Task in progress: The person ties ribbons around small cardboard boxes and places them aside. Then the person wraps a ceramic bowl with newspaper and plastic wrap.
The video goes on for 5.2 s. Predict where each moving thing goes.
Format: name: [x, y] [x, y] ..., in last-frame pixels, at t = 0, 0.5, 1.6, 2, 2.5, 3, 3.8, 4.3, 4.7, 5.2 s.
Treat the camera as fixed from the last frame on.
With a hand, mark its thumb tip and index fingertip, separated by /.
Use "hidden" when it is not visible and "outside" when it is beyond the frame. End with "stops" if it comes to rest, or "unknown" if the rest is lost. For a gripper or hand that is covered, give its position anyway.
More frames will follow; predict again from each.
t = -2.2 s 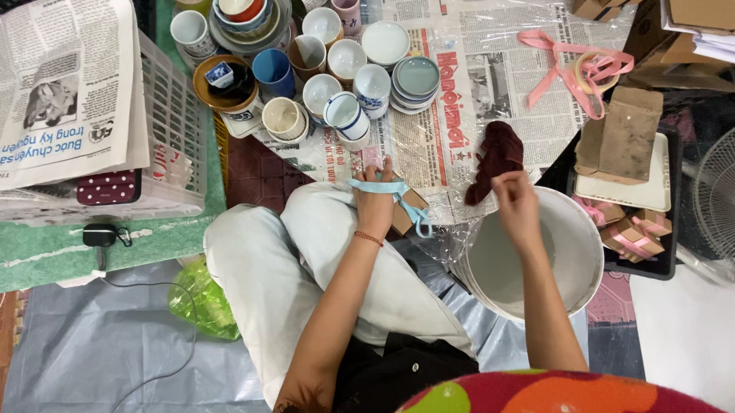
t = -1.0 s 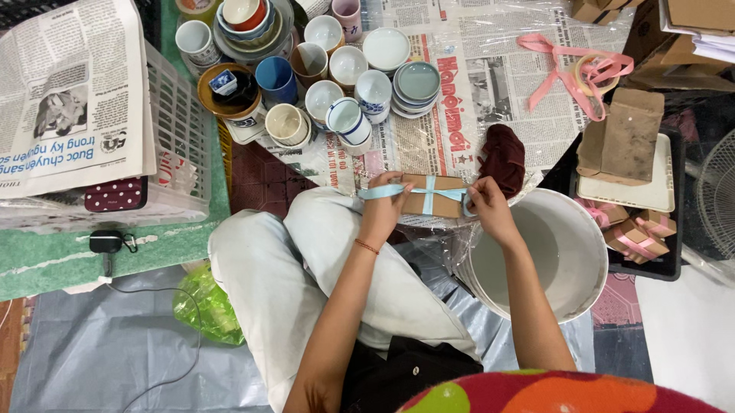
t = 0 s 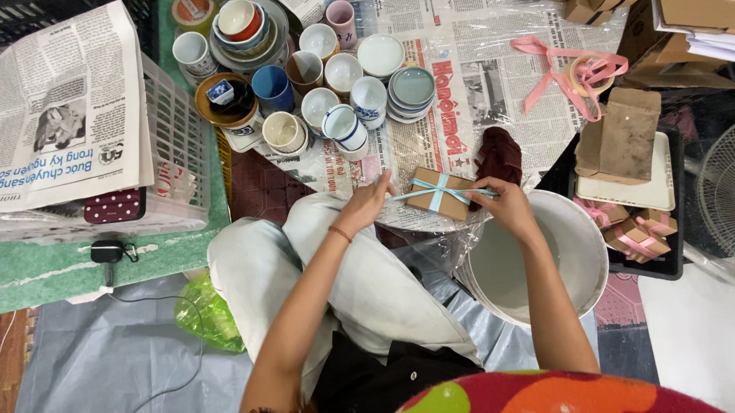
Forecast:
small cardboard box: [440, 194] [439, 195] [450, 197] stops
left hand: [383, 176]/[388, 198] [399, 198]/[394, 203] [442, 160]/[448, 174] [451, 170]/[453, 173] [450, 184]/[454, 174] [447, 179]/[453, 176] [444, 175]/[449, 169] [449, 182]/[450, 180] [453, 178]/[454, 178] [448, 175]/[452, 176]
right hand: [470, 195]/[472, 193] [469, 192]/[474, 192] [464, 188]/[469, 181] [464, 193]/[463, 195] [451, 176]/[443, 173] [448, 177]/[445, 171] [459, 176]/[457, 168] [461, 182]/[460, 175] [464, 175]/[466, 174] [461, 171]/[463, 171]

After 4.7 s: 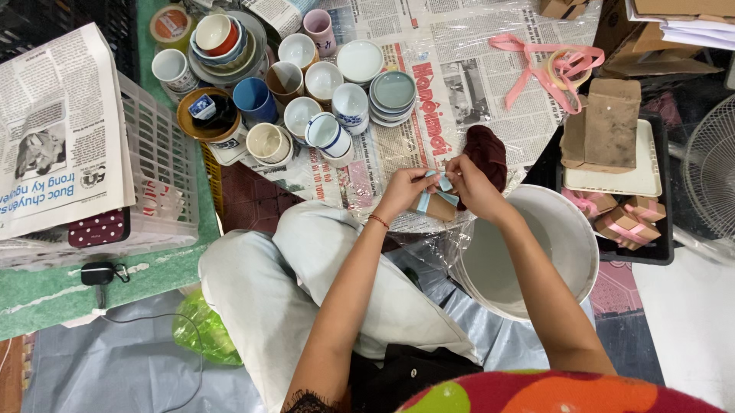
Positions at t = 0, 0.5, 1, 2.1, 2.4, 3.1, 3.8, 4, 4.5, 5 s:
left hand: [438, 178]/[439, 178] [434, 175]/[438, 176] [429, 174]/[435, 174] [427, 180]/[435, 168] [429, 182]/[439, 173] [431, 185]/[439, 176] [414, 194]/[425, 187] [420, 191]/[424, 186] [423, 189]/[428, 184] [421, 182]/[430, 172]
right hand: [448, 174]/[450, 173] [445, 170]/[447, 170] [441, 173]/[445, 167] [433, 186]/[440, 179] [432, 184]/[439, 167] [439, 182]/[442, 178] [438, 182]/[440, 174] [439, 181]/[432, 170] [435, 188]/[430, 178] [428, 182]/[434, 173]

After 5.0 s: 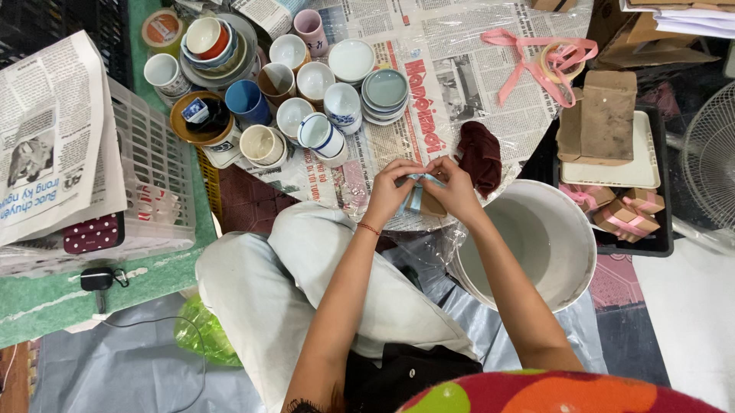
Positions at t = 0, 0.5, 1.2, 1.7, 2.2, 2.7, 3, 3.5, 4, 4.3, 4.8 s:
small cardboard box: [426, 198] [426, 199] [428, 197] [424, 192] [423, 193] [446, 129] [421, 29] outside stops
light blue ribbon: [418, 186] [420, 186] [425, 182] [423, 189] [424, 190] [450, 122] [425, 21] outside outside stops
left hand: [415, 180]/[424, 170] [416, 187]/[423, 179] [413, 193]/[423, 187] [400, 201]/[408, 196] [405, 184]/[404, 165] [409, 134]/[417, 112] [384, 52]/[386, 28] outside outside outside [471, 71]/[471, 52]
right hand: [422, 180]/[428, 170] [428, 182]/[431, 178] [443, 173]/[442, 178] [465, 180]/[471, 185] [426, 219]/[447, 168] [446, 159]/[484, 119] [423, 63]/[459, 31] [395, 1]/outside outside [408, 5]/outside [465, 76]/[467, 56]

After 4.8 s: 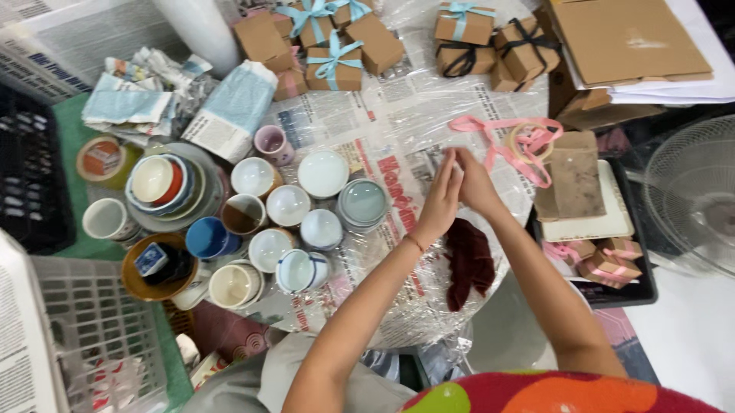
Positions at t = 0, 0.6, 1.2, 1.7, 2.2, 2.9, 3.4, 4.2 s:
dark red cloth: [469, 262] [467, 267] [477, 262] [489, 253] [469, 237] stops
stack of small ceramic bowls: [158, 184] [158, 184] [158, 184] [158, 184] [158, 184] [158, 184] [158, 184] [165, 159]
dark-rimmed ceramic plate: [175, 192] [175, 192] [175, 192] [175, 192] [175, 192] [175, 192] [175, 192] [180, 169]
left hand: [456, 177]/[451, 152] [452, 259]/[448, 233] [459, 256]/[454, 248] [462, 246]/[464, 229] [358, 271]/[357, 208] [184, 264]/[182, 216] [149, 213]/[138, 196] [155, 183]/[150, 168]
right hand: [447, 171]/[445, 149] [462, 260]/[473, 227] [475, 267]/[503, 236] [463, 257]/[474, 231] [376, 276]/[373, 224] [227, 283]/[210, 253] [225, 135]/[228, 130] [220, 143]/[218, 134]

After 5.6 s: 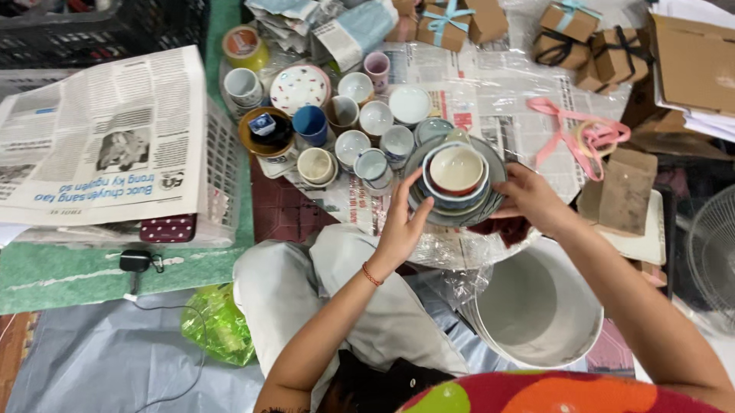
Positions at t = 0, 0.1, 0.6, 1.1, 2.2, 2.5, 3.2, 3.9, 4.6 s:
stack of small ceramic bowls: [456, 174] [460, 192] [455, 204] [458, 187] [458, 187] [458, 187] [458, 187] [461, 202] [456, 198]
dark-rimmed ceramic plate: [455, 187] [459, 201] [454, 211] [455, 200] stops
newspaper sheet with blue panel: [356, 32] [356, 32] [356, 32] [356, 32] [381, 16] [419, 136] [397, 206] [396, 240] [376, 239]
left hand: [430, 200]/[420, 172] [434, 207]/[427, 186] [434, 209]/[427, 193] [424, 183]/[416, 164] [322, 82]/[305, 69] [357, 140]/[367, 143] [360, 216]/[370, 208] [401, 207]/[413, 211] [391, 212]/[414, 204]
right hand: [497, 185]/[490, 174] [497, 201]/[491, 190] [485, 213]/[481, 203] [485, 171]/[494, 150] [421, 10]/outside [462, 132]/[471, 98] [459, 228]/[468, 214] [486, 196]/[480, 203] [486, 201]/[479, 194]

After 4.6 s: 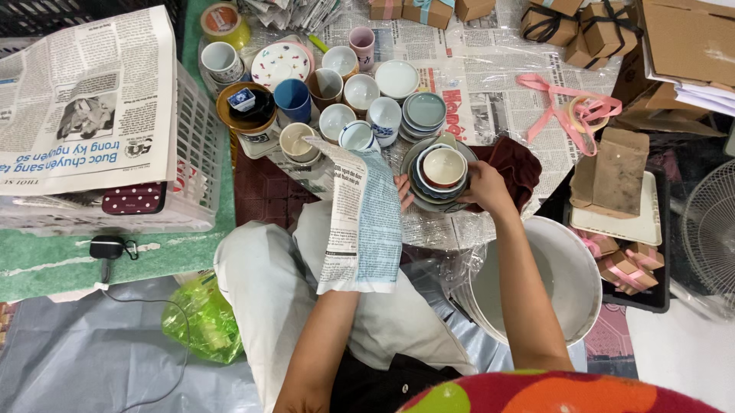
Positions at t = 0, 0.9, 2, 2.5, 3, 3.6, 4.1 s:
stack of small ceramic bowls: [442, 171] [461, 159] [485, 115] stops
newspaper sheet with blue panel: [361, 216] [360, 214] [396, 188] [436, 205] [416, 222] [411, 201] [438, 192]
left hand: [375, 185]/[400, 178] [380, 176]/[402, 180] [413, 170]/[418, 162] [409, 171]/[406, 163] [378, 198]/[389, 213] [361, 213]/[369, 217] [348, 168]/[342, 174]
right hand: [473, 174]/[466, 168] [485, 166]/[482, 154] [500, 134]/[504, 125] [540, 170]/[541, 153] [420, 226]/[447, 191] [416, 246]/[423, 210] [511, 182]/[517, 175]

